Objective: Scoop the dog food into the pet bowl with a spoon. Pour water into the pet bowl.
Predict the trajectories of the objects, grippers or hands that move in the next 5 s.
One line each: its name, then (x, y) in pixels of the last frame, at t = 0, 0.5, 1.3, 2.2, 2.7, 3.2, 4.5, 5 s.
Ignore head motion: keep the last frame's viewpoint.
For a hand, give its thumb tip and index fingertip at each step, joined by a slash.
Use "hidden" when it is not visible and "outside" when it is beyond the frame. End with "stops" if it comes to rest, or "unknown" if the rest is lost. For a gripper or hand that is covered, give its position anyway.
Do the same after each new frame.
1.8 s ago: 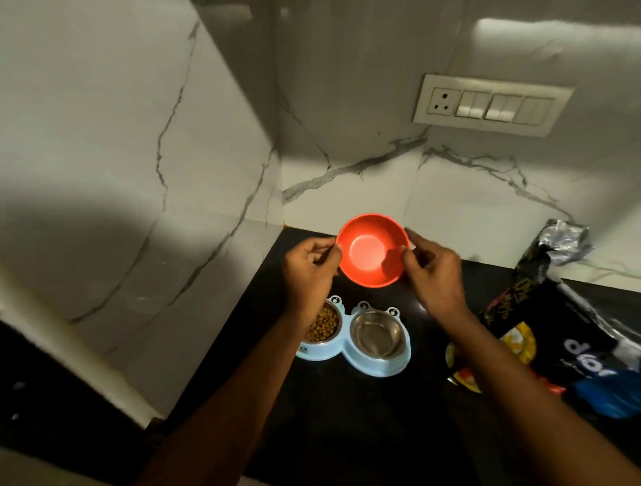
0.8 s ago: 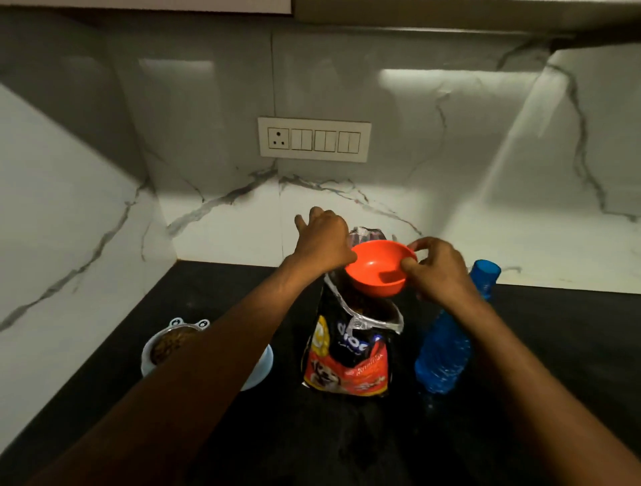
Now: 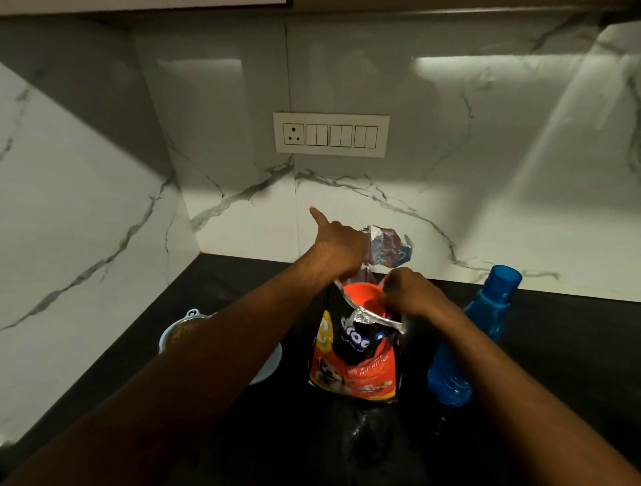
blue plastic water bottle: (475, 333) (475, 333) (472, 340) (459, 403) (329, 412) (290, 392) (307, 466) (305, 477)
left hand: (346, 268)/(347, 248) (359, 251)/(363, 248) (492, 326)/(478, 279) (469, 403)/(458, 366) (252, 425)/(282, 388) (232, 375)/(234, 364) (243, 389)/(262, 383) (242, 392)/(261, 390)
right hand: (372, 304)/(378, 298) (371, 284)/(385, 288) (482, 339)/(507, 325) (410, 428)/(460, 391) (231, 451)/(288, 393) (212, 460)/(260, 374) (204, 465)/(262, 393) (202, 463)/(259, 395)

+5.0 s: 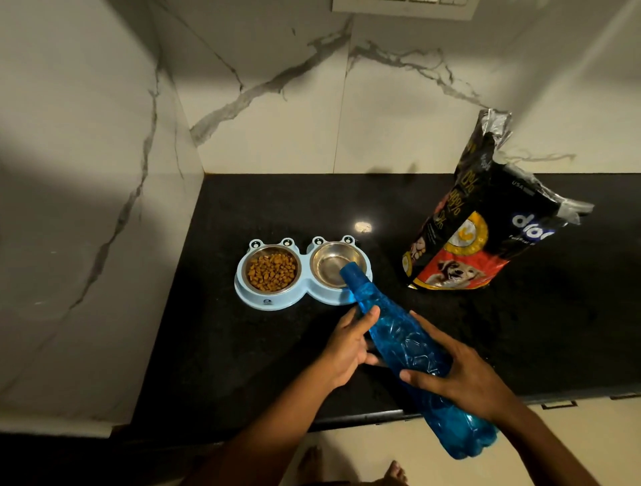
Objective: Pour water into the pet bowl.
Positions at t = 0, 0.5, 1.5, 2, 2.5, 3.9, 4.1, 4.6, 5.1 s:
blue plastic water bottle: (418, 362) (417, 364) (417, 365) (418, 365) (411, 347) (569, 246) (564, 227) (557, 214) (544, 232)
left hand: (381, 309)/(385, 303) (380, 311)/(385, 306) (379, 310)/(385, 306) (378, 310)/(384, 306) (384, 295)/(384, 287) (583, 274)/(558, 212) (568, 254)/(560, 193) (559, 241)/(553, 182) (520, 295)/(507, 264)
right hand: (402, 378)/(412, 307) (400, 379)/(411, 309) (398, 381)/(412, 311) (399, 379)/(410, 308) (396, 375)/(410, 296) (553, 291)/(569, 237) (555, 269)/(566, 218) (551, 258)/(548, 221) (522, 276)/(528, 264)

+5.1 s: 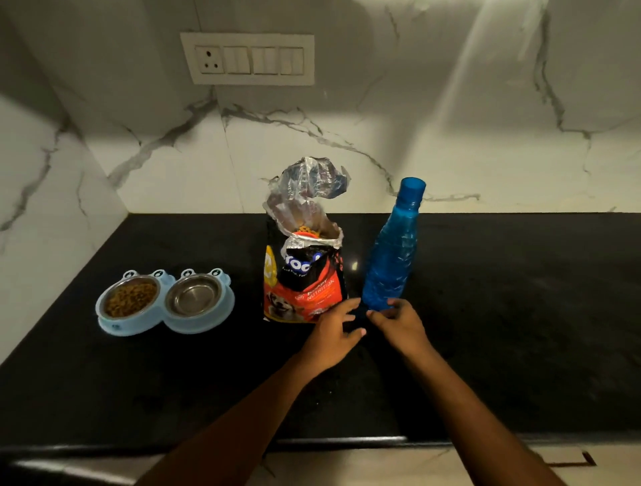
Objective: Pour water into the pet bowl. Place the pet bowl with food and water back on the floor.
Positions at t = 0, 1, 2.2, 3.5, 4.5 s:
light blue double pet bowl: (164, 302) (164, 302) (166, 301) (161, 311) (129, 326)
left hand: (362, 330)/(356, 299) (141, 329)/(143, 312) (132, 329)/(127, 285) (123, 350)/(97, 303) (94, 371)/(68, 326)
right hand: (366, 311)/(386, 300) (177, 317)/(171, 310) (171, 334)/(223, 279) (175, 345)/(210, 290) (159, 354)/(166, 295)

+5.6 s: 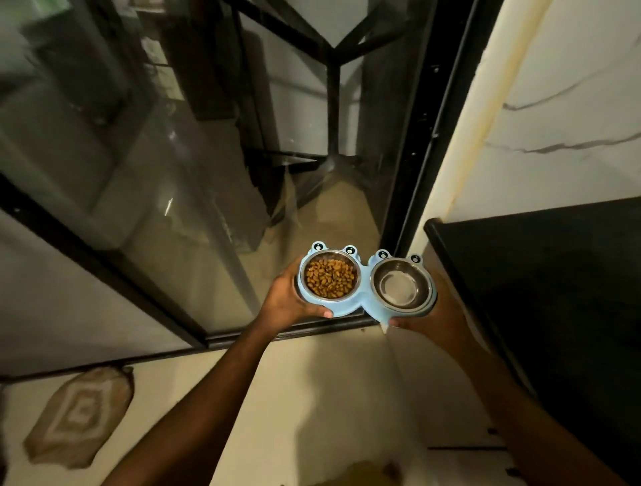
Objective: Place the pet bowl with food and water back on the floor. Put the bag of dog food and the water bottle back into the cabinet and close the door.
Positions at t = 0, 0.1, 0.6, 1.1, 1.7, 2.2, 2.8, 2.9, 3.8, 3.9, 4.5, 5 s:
light blue double pet bowl: (366, 284) (347, 289) (280, 324) (286, 332) (301, 344) (310, 358) (311, 360) (311, 360) (310, 364) (310, 364) (310, 364) hidden
left hand: (333, 318)/(319, 263) (314, 324)/(300, 269) (244, 367)/(228, 310) (257, 373)/(237, 326) (288, 368)/(273, 340) (301, 377)/(289, 357) (303, 375)/(292, 356) (303, 376)/(292, 356) (297, 377)/(292, 357) (296, 376)/(288, 355) (353, 359)/(350, 321) outside
right hand: (387, 315)/(404, 277) (369, 324)/(388, 278) (300, 365)/(322, 305) (310, 363)/(321, 310) (314, 359)/(321, 330) (321, 374)/(327, 346) (320, 374)/(321, 349) (319, 374)/(322, 349) (329, 375)/(335, 355) (327, 383)/(337, 360) (375, 371)/(399, 339) outside

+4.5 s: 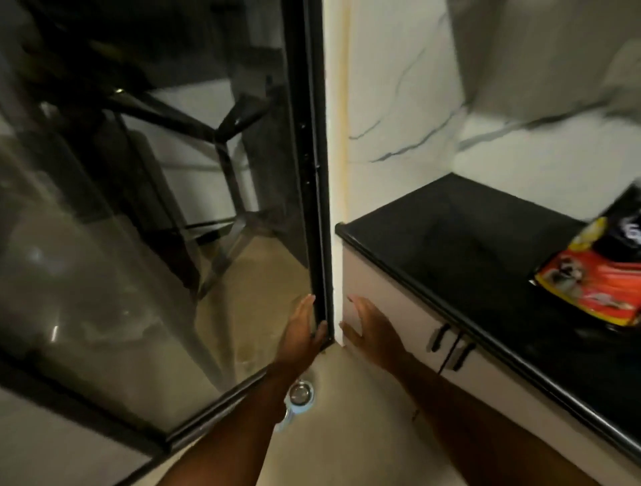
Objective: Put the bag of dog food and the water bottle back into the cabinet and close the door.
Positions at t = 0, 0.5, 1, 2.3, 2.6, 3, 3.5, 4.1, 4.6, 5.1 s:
black and red dog food bag: (601, 266) (601, 266) (601, 266) (611, 266) (618, 268) (615, 274) outside outside hidden outside
left hand: (325, 322)/(312, 300) (467, 233)/(452, 204) (583, 236)/(578, 206) (602, 274)/(602, 234) (586, 286)/(593, 238) (580, 287)/(588, 250) outside outside outside outside
right hand: (342, 321)/(349, 294) (494, 236)/(511, 206) (622, 253)/(621, 250) (623, 249)/outside (626, 254)/outside (585, 277)/outside outside outside unknown

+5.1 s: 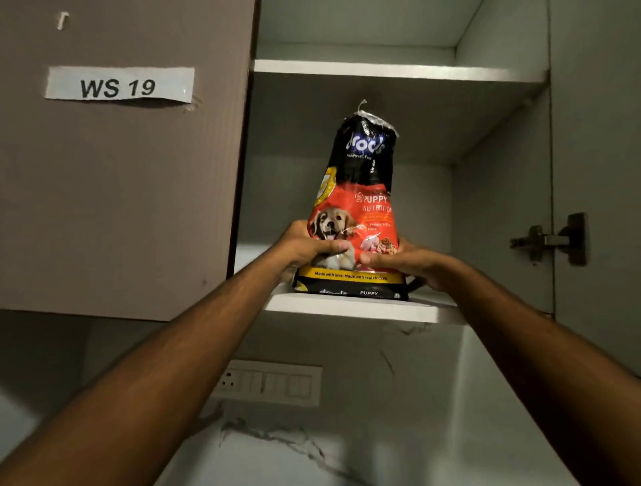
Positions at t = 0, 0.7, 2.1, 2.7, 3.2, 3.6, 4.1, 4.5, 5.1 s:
black and red dog food bag: (355, 205) (335, 223) (328, 224) (326, 221) (326, 221) (326, 221) hidden hidden hidden
left hand: (347, 251)/(339, 238) (332, 257)/(312, 249) (340, 248)/(328, 202) (351, 250)/(347, 210) (377, 396)/(376, 362) outside outside outside outside
right hand: (355, 258)/(374, 243) (335, 269)/(354, 254) (331, 249)/(343, 208) (343, 257)/(357, 236) (366, 381)/(375, 326) outside outside outside outside

